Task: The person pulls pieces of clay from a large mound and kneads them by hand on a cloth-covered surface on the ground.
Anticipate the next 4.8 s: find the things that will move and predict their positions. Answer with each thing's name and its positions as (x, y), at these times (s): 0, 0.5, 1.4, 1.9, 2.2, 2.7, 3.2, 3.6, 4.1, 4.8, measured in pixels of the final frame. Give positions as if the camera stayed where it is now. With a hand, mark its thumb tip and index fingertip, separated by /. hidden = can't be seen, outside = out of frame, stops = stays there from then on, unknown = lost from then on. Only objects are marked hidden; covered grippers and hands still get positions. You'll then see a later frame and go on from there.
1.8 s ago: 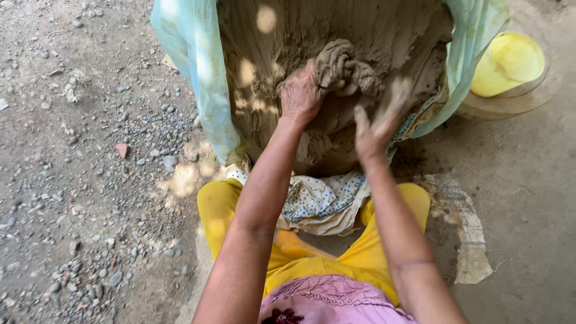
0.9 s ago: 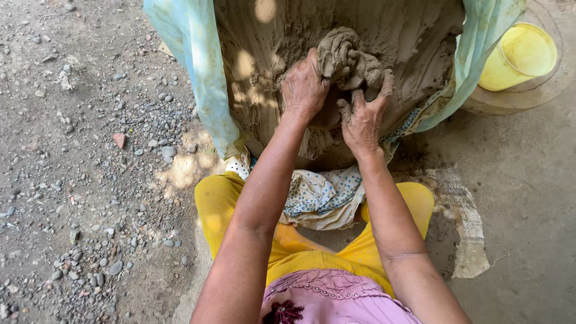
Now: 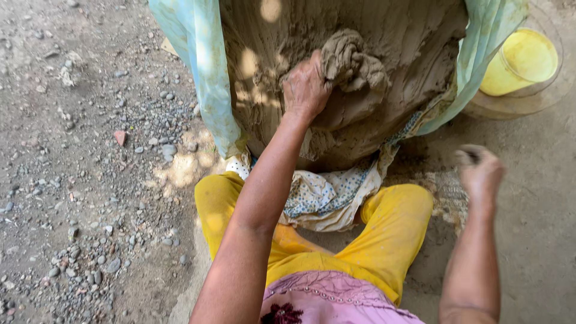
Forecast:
kneaded roll of brown clay: (349, 62) (347, 62) (349, 65) (348, 62) (347, 65) (342, 110) (346, 102) (353, 68) (340, 113) (344, 100)
left hand: (327, 70)/(317, 58) (319, 73)/(312, 58) (315, 75)/(315, 60) (313, 77)/(316, 58) (313, 78)/(315, 54) (348, 136)/(326, 79) (317, 107)/(330, 83) (316, 79)/(326, 59) (327, 130)/(334, 93) (343, 122)/(333, 61)
right hand: (453, 154)/(460, 146) (328, 124)/(351, 92) (382, 142)/(377, 138) (489, 166)/(492, 167) (385, 76)/(387, 63) (345, 144)/(356, 125) (367, 111)/(371, 81) (382, 78)/(382, 52) (341, 131)/(370, 103) (342, 130)/(375, 89)

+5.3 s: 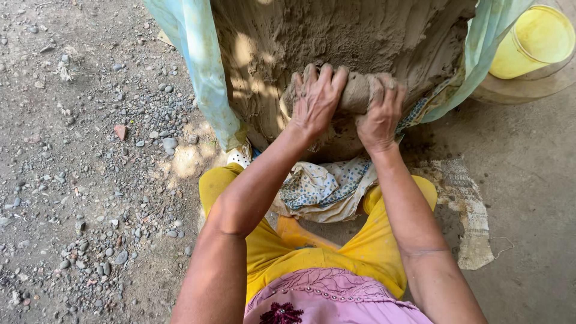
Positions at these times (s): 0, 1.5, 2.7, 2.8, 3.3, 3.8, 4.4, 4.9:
kneaded roll of brown clay: (349, 92) (356, 74) (346, 97) (348, 98) (346, 98) (349, 92) (356, 88) (451, 172)
left hand: (325, 97)/(342, 72) (325, 75)/(331, 67) (320, 100)/(329, 80) (320, 99)/(328, 82) (318, 102)/(329, 80) (347, 97)/(332, 83) (342, 102)/(331, 87) (440, 182)/(431, 153)
right hand: (362, 104)/(374, 79) (385, 89)/(384, 64) (347, 119)/(355, 113) (347, 120)/(355, 113) (409, 145)/(410, 146) (456, 147)/(473, 130) (379, 103)/(379, 79) (457, 197)/(498, 177)

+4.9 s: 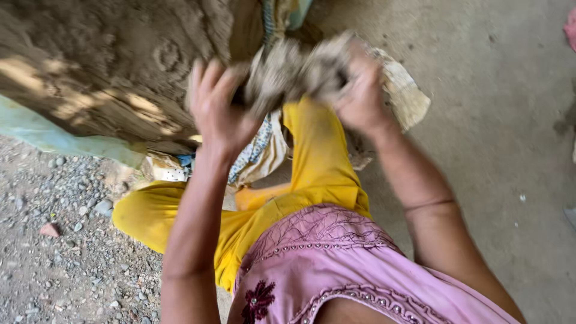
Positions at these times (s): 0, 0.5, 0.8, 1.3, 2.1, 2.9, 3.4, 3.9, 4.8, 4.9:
kneaded roll of brown clay: (284, 74) (559, 89) hidden hidden hidden hidden hidden hidden hidden hidden
left hand: (279, 91)/(246, 71) (437, 80)/(482, 49) (368, 87)/(368, 63) (147, 56)/(95, 14) (129, 199)/(156, 140) (129, 60)/(59, 11) (202, 137)/(138, 114) (92, 177)/(112, 116) (118, 57)/(48, 14) (124, 58)/(62, 21)
right hand: (312, 91)/(329, 45) (446, 138)/(456, 121) (392, 236)/(391, 224) (396, 172)/(399, 158) (229, 174)/(220, 166) (163, 49)/(130, 1) (170, 129)/(155, 124) (186, 158)/(174, 145) (222, 150)/(218, 135) (221, 144)/(218, 132)

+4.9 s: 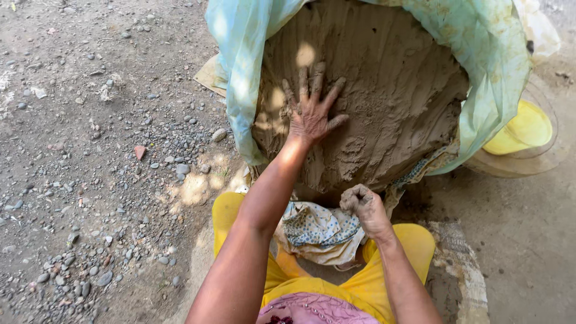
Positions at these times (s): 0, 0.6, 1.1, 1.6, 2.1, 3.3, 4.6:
left hand: (350, 117)/(341, 79) (350, 108)/(342, 74) (350, 111)/(342, 78) (350, 112)/(343, 79) (349, 112)/(342, 80) (351, 119)/(341, 84) (361, 142)/(360, 117)
right hand: (343, 202)/(348, 193) (353, 197)/(357, 187) (352, 195)/(353, 182) (359, 198)/(359, 188) (365, 193)/(369, 183) (377, 146)/(380, 134) (356, 132)/(369, 117)

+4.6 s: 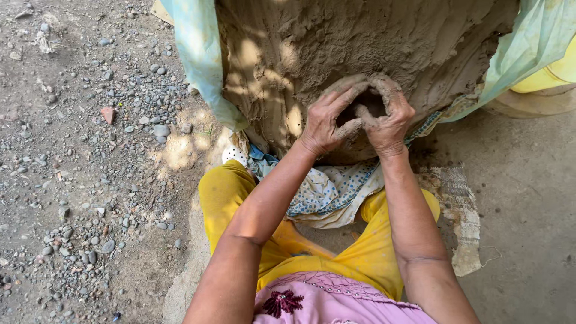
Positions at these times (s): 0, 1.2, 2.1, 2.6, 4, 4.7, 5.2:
large rounded lump of brown clay: (364, 101) (358, 141) (402, 13) (402, 13) (402, 13) (410, 21) (370, 128)
smaller piece of brown clay: hidden hidden hidden (310, 118) (423, 110) hidden hidden
left hand: (365, 120)/(363, 83) (316, 111)/(331, 125) (310, 102)/(309, 77) (307, 120)/(300, 100) (379, 161)/(385, 129) (419, 27)/outside (376, 166)/(357, 115)
right hand: (357, 100)/(375, 80) (370, 160)/(371, 145) (309, 103)/(321, 77) (304, 128)/(316, 100) (383, 160)/(406, 130) (494, 6)/outside (377, 160)/(399, 93)

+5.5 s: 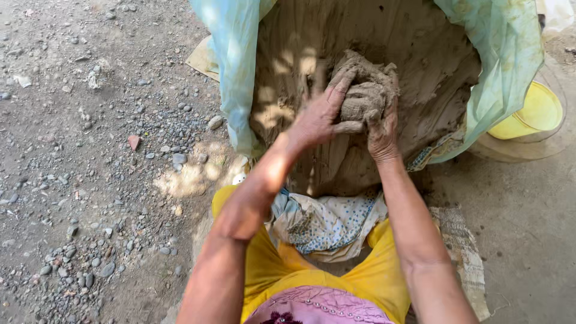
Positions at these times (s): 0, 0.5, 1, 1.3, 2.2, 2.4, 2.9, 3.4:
left hand: (367, 129)/(357, 69) (366, 121)/(360, 61) (364, 122)/(346, 66) (364, 72)/(348, 52) (361, 76)/(346, 51) (357, 142)/(333, 78) (356, 76)/(342, 58) (354, 114)/(343, 68)
right hand: (372, 114)/(387, 76) (353, 127)/(370, 83) (380, 87)/(376, 70) (384, 100)/(393, 71) (357, 136)/(361, 129) (409, 153)/(416, 153) (521, 213)/(521, 205) (522, 192)/(538, 179)

